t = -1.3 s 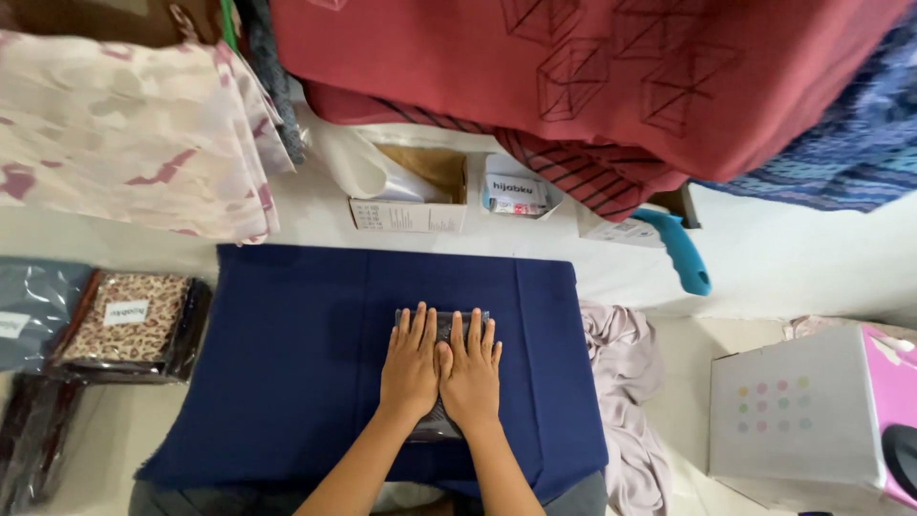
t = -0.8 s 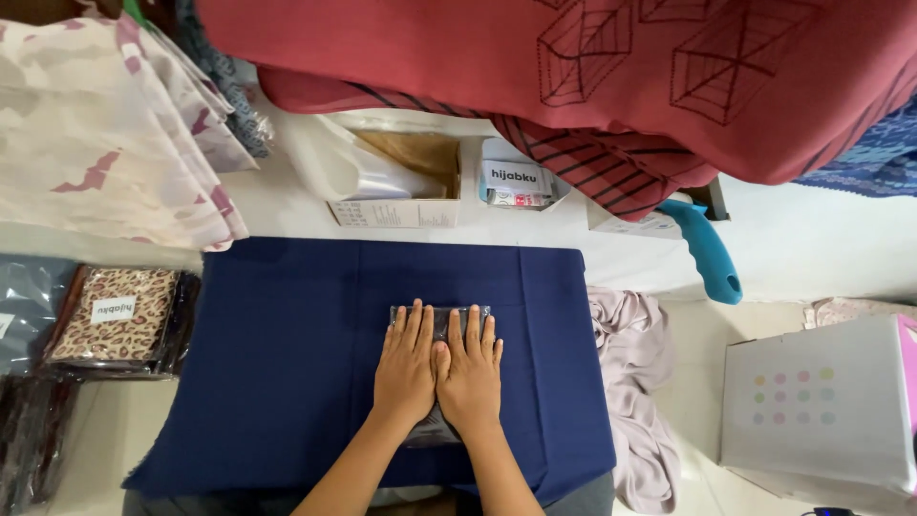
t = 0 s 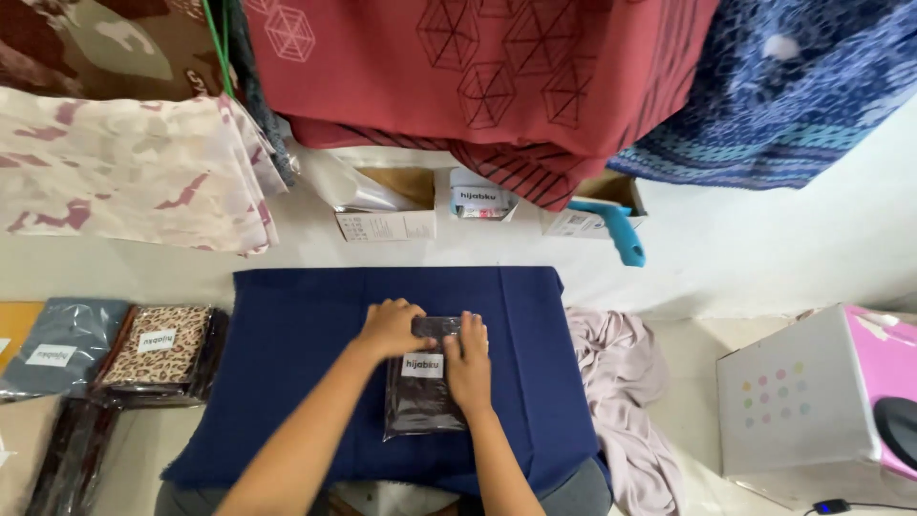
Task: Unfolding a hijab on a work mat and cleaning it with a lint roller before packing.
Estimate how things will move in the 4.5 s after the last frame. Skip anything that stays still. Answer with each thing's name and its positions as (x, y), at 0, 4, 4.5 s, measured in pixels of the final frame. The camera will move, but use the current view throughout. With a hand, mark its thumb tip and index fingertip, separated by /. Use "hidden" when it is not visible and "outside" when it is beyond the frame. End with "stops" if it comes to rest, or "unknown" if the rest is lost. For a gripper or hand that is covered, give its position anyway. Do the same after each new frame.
dark grey hijab in clear plastic packet: (427, 376) (172, 338) (172, 337)
left hand: (436, 344)/(421, 319) (203, 329)/(193, 306) (202, 327)/(187, 302)

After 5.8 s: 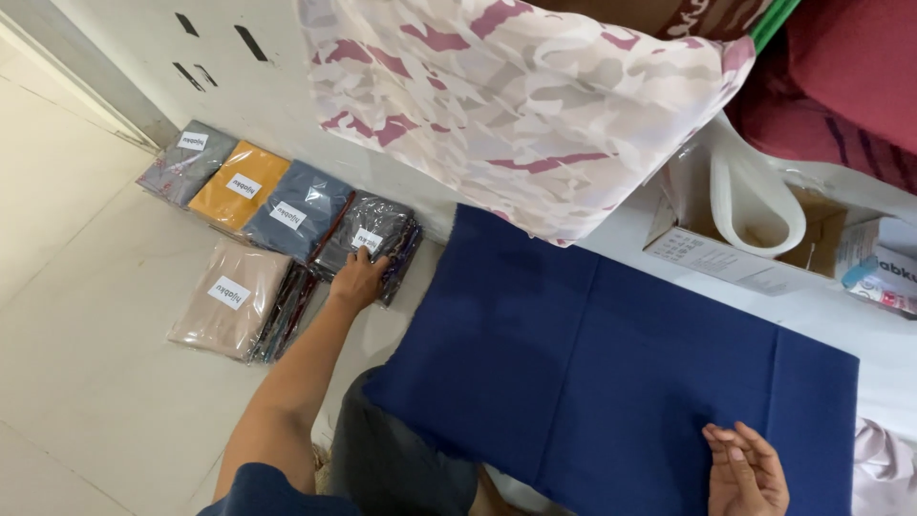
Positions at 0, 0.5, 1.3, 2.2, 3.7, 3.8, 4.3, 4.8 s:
left hand: (373, 278)/(378, 265) (377, 284)/(381, 266) (371, 283)/(391, 268) (385, 303)/(379, 275) (375, 290)/(387, 279) (374, 290)/(368, 270) (382, 290)/(379, 277) (390, 291)/(389, 280)

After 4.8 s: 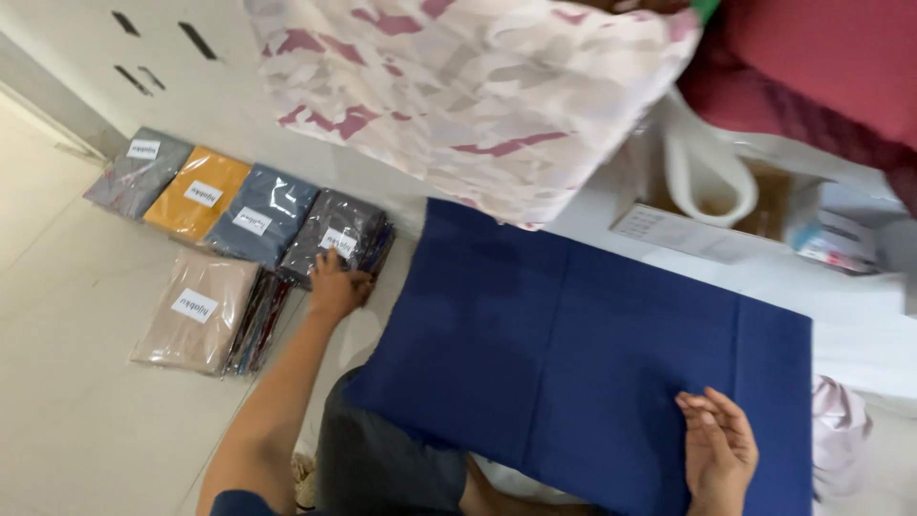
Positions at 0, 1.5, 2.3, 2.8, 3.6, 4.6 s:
dark grey hijab in clear plastic packet: (334, 239) hidden hidden hidden hidden (356, 261)
white hijab: hidden hidden hidden (729, 356) (767, 384) (634, 413)
pale pink hijab: (838, 430) (838, 430) (838, 430) (799, 494) outside outside
left hand: (368, 285)/(367, 274) (587, 364)/(584, 338) (572, 353)/(573, 329) (521, 345)/(519, 326) (530, 355)/(524, 335) (587, 366)/(571, 331)
right hand: (706, 417)/(711, 391) outside (723, 474)/(717, 452) (747, 429)/(751, 415) (761, 405)/(758, 421) (655, 460)/(677, 417)

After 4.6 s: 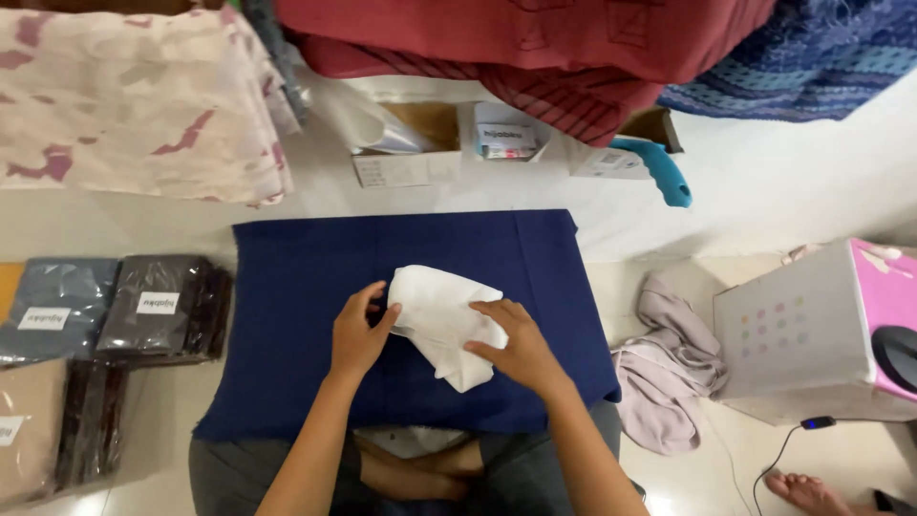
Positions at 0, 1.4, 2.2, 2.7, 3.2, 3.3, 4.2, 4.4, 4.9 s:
white hijab: (444, 322) (439, 308) (475, 310) (480, 312) (473, 311) (469, 310) (446, 307) (450, 302) (454, 319)
left hand: (401, 304)/(383, 284) (378, 306)/(377, 310) (463, 311)/(454, 315) (467, 301)/(459, 305) (446, 291)/(448, 302) (440, 291)/(442, 305) (320, 283)/(330, 277) (230, 265)/(242, 263) (309, 230)/(322, 233)
right hand: (465, 348)/(469, 309) (435, 299)/(438, 298) (554, 310)/(561, 319) (559, 313)/(564, 322) (483, 303)/(487, 294) (462, 303)/(467, 297) (532, 283)/(521, 276) (663, 295)/(662, 293) (499, 366)/(500, 319)

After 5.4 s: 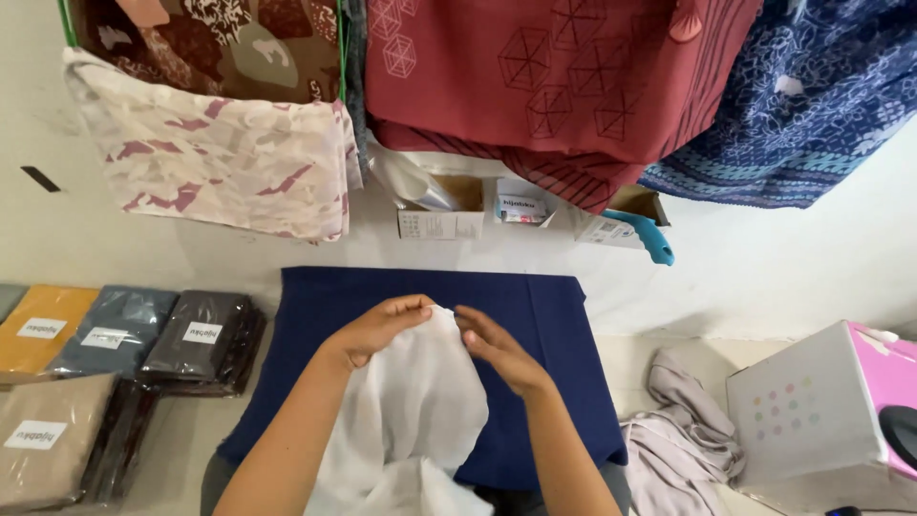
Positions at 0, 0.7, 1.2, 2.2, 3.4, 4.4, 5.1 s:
white hijab: (408, 409) (414, 452) outside outside outside (461, 347) (439, 365)
left hand: (428, 309)/(426, 318) (427, 351)/(432, 358) (417, 434)/(420, 438) (400, 447)/(404, 461) (200, 476)/(217, 436) (337, 278)/(330, 281) (414, 327)/(414, 298)
right hand: (465, 331)/(457, 308) (504, 359)/(511, 347) (494, 430)/(500, 427) (451, 471)/(445, 463) (888, 417)/outside (600, 284)/(602, 283) (440, 333)/(440, 305)

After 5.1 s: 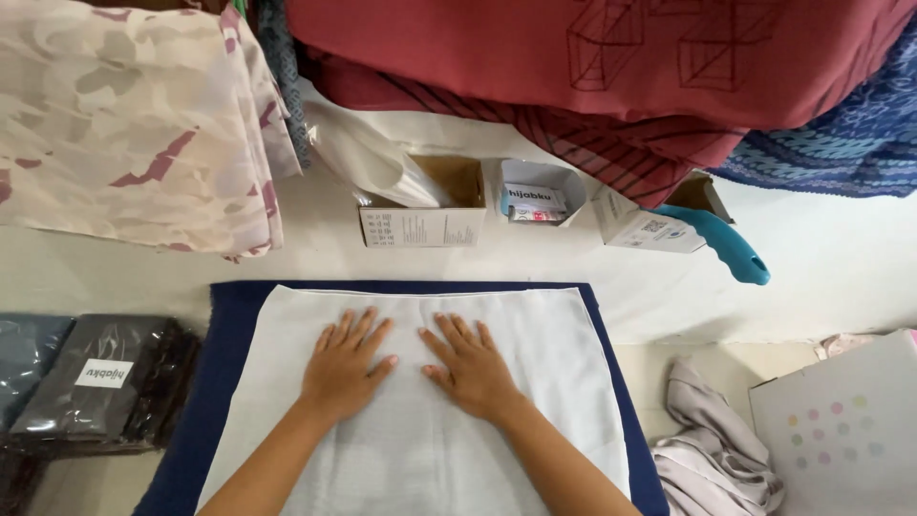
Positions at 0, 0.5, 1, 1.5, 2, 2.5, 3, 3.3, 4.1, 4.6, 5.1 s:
white hijab: (427, 409) (429, 423) (408, 423) (405, 419) (409, 417) (411, 416) (425, 435) (433, 426) (448, 410) stops
blue lint roller: (716, 236) (716, 236) (716, 236) (716, 236) (716, 236) (716, 236) (716, 236) (716, 236) (762, 198) (328, 447) (318, 437)
left hand: (392, 362)/(389, 324) (320, 343)/(304, 310) (342, 449)/(322, 400) (338, 444)/(317, 400) (337, 441)/(317, 398) (337, 439)/(315, 397) (314, 459)/(301, 416) (300, 459)/(275, 413) (264, 473)/(246, 428) outside/(156, 473) (207, 479)/(210, 478)
right hand: (426, 369)/(423, 332) (534, 330)/(553, 299) (583, 461)/(606, 425) (616, 496)/(621, 513) (643, 498)/(634, 506) (644, 493)/(651, 489) (556, 489)/(563, 457) (567, 433)/(581, 391) (761, 259)/(790, 219) (356, 483)/(349, 441) (346, 478)/(341, 439)

